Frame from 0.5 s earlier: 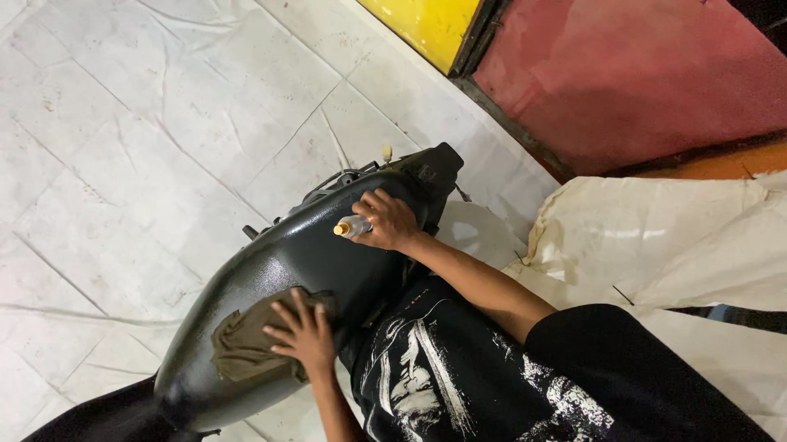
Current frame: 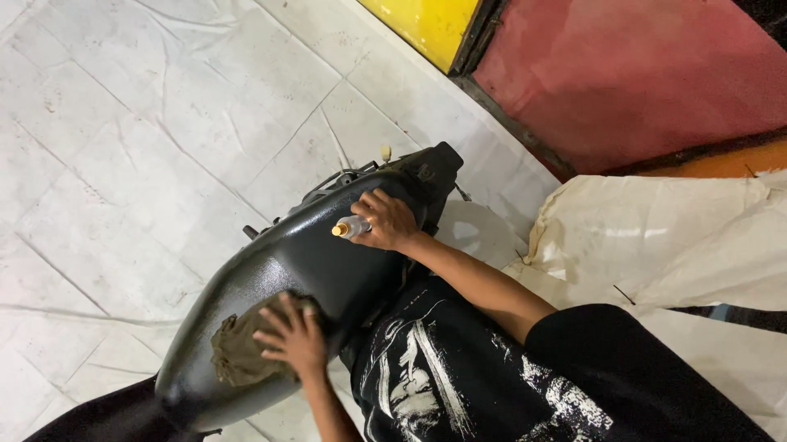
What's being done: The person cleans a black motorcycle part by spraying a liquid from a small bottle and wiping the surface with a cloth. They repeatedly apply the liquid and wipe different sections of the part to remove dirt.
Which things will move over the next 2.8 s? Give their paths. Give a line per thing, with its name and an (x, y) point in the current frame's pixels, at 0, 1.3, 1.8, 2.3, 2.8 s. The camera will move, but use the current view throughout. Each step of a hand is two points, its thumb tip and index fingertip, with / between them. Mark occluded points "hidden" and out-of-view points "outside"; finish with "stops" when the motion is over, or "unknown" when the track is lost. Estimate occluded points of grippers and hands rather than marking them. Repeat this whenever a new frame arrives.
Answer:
olive-brown cloth: (259, 340) (274, 321) (272, 326) (261, 329) (255, 336)
left hand: (313, 312)/(284, 299) (344, 301)/(323, 280) (342, 307)/(321, 285) (318, 301)/(293, 285) (292, 310)/(266, 297)

